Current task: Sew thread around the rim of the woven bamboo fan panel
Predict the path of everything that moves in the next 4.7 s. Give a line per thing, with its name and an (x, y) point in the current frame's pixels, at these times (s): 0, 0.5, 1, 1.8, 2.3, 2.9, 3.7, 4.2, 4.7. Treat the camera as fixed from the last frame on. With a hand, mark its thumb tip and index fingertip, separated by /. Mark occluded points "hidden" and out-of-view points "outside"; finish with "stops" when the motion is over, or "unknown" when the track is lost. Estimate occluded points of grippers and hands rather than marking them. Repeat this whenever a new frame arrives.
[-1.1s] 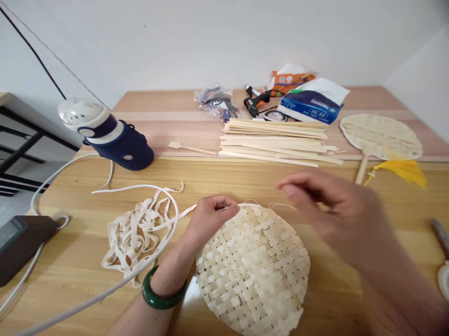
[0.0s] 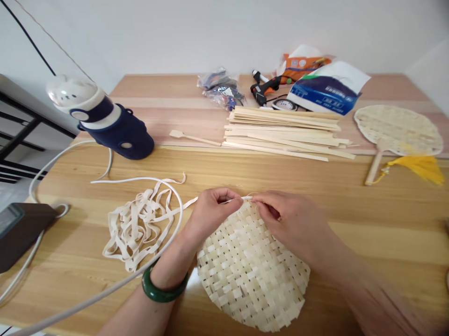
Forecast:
round woven bamboo fan panel: (253, 265) (250, 272) (251, 271) (258, 270) (260, 251) (264, 251) (277, 269) (276, 270) (275, 273)
needle with beige thread: (251, 199) (253, 200) (252, 198) (249, 200) (295, 180) (319, 151) (258, 192) (303, 180) (329, 182)
left hand: (244, 201)/(241, 207) (245, 204)/(241, 212) (246, 204)/(242, 211) (250, 201)/(248, 207) (243, 193)/(240, 199) (242, 190)/(239, 195) (254, 206)/(252, 210) (252, 203)/(248, 208) (250, 205)/(247, 210)
right hand: (262, 205)/(252, 209) (269, 218)/(257, 225) (270, 218)/(254, 221) (257, 204)/(255, 215) (309, 169)/(298, 173) (327, 162)/(312, 161) (263, 179)/(266, 187) (340, 143)/(347, 148) (377, 134)/(359, 153)

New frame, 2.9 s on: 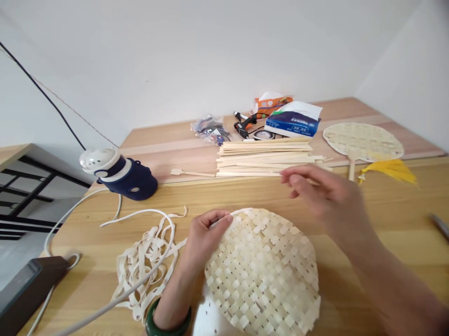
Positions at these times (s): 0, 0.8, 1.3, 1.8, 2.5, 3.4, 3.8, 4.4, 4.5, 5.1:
round woven bamboo fan panel: (262, 273) (275, 289) (274, 290) (275, 294) (265, 293) (268, 282) (269, 281) (270, 282) (271, 283) (272, 279)
needle with beige thread: (282, 177) (249, 216) (289, 198) (310, 197) (253, 218) hidden hidden hidden hidden hidden
long white fabric ribbon: (144, 271) (150, 263) (149, 267) (151, 263) (148, 264) (148, 263) (147, 263) (145, 266) (145, 267) (147, 262)
left hand: (235, 216)/(234, 220) (247, 229)/(247, 233) (245, 227)/(243, 232) (244, 229)/(243, 234) (236, 217)/(243, 230) (229, 218)/(231, 215) (221, 218)/(229, 216) (221, 222)/(232, 220) (219, 226)/(231, 223) (226, 231)/(229, 226)
right hand: (289, 186)/(280, 185) (251, 203)/(255, 210) (308, 164)/(314, 167) (331, 155)/(325, 170) (250, 229)/(255, 228) (257, 218)/(261, 218) (259, 217)/(262, 217) (258, 218)/(261, 217) stops

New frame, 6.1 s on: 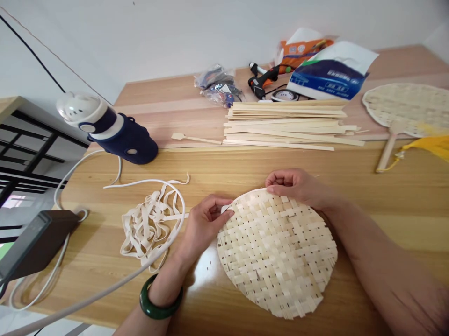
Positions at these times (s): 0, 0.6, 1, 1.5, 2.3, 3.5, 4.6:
long white fabric ribbon: (149, 227) (149, 226) (149, 224) (150, 224) (151, 224) (160, 223) (161, 223)
left hand: (236, 212)/(233, 205) (229, 201)/(234, 199) (228, 204)/(230, 202) (226, 207)/(234, 205) (237, 218)/(231, 208) (254, 197)/(255, 196) (250, 200)/(250, 202)
right hand: (265, 189)/(270, 192) (265, 189)/(269, 191) (266, 190)/(270, 191) (266, 189)/(270, 191) (264, 191)/(269, 194) (268, 191)/(265, 192) (267, 200)/(269, 200)

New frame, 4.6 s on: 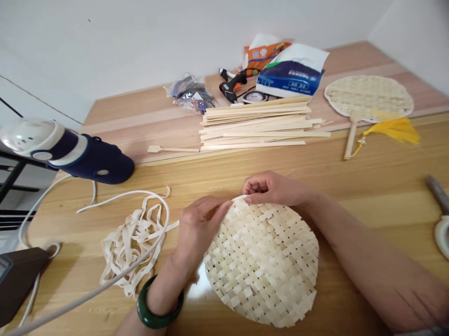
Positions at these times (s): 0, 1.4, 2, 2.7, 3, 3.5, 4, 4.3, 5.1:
left hand: (229, 205)/(230, 207) (225, 203)/(229, 200) (218, 202)/(227, 195) (217, 214)/(229, 203) (228, 204)/(232, 205) (233, 203)/(235, 199) (237, 200)/(236, 203) (237, 201)/(239, 198) (238, 204)/(239, 210)

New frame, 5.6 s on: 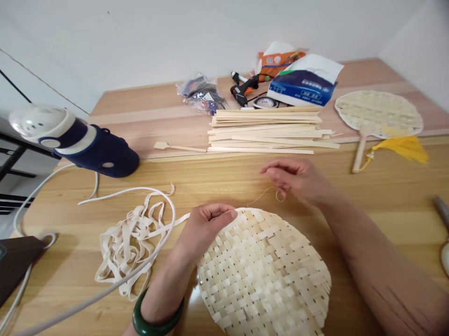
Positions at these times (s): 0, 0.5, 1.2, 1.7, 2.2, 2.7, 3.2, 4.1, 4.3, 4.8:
round woven bamboo fan panel: (264, 274) (264, 281) (257, 268) (255, 275) (260, 272) (258, 272) (264, 273) (269, 280) (280, 280) (283, 282)
needle with beige thread: (270, 189) (316, 177) (230, 204) (240, 211) (237, 208) (236, 207) (239, 199) hidden hidden hidden
long white fabric ribbon: (130, 245) (124, 250) (123, 248) (123, 250) (124, 248) (124, 248) (124, 247) stops
right hand: (269, 171)/(263, 173) (323, 141)/(320, 143) (240, 199)/(239, 205) (249, 213)/(248, 217) (246, 208)/(245, 213) (244, 206)/(243, 211) (249, 197)/(244, 200) (250, 211)/(243, 214) (247, 210)/(243, 216) (243, 214)/(238, 219)

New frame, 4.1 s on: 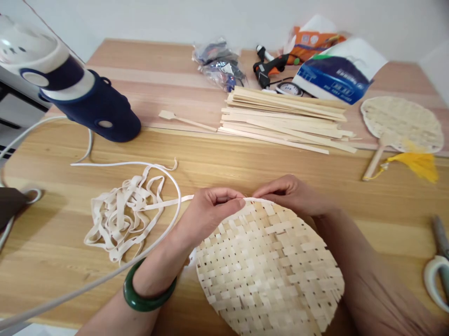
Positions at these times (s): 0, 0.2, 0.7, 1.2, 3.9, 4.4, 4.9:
round woven bamboo fan panel: (269, 269) (281, 271) (285, 273) (279, 271) (260, 233) stops
needle with beige thread: hidden hidden hidden hidden (293, 195) (291, 187) (285, 183)
long white fabric ribbon: (124, 215) (125, 214) (124, 214) (122, 217) (74, 245) stops
right hand: (258, 200)/(249, 202) (256, 199)/(249, 204) (253, 201)/(244, 205) (250, 203)/(242, 204) (429, 133)/(380, 122) (299, 159)/(288, 151) (288, 164)/(280, 157)

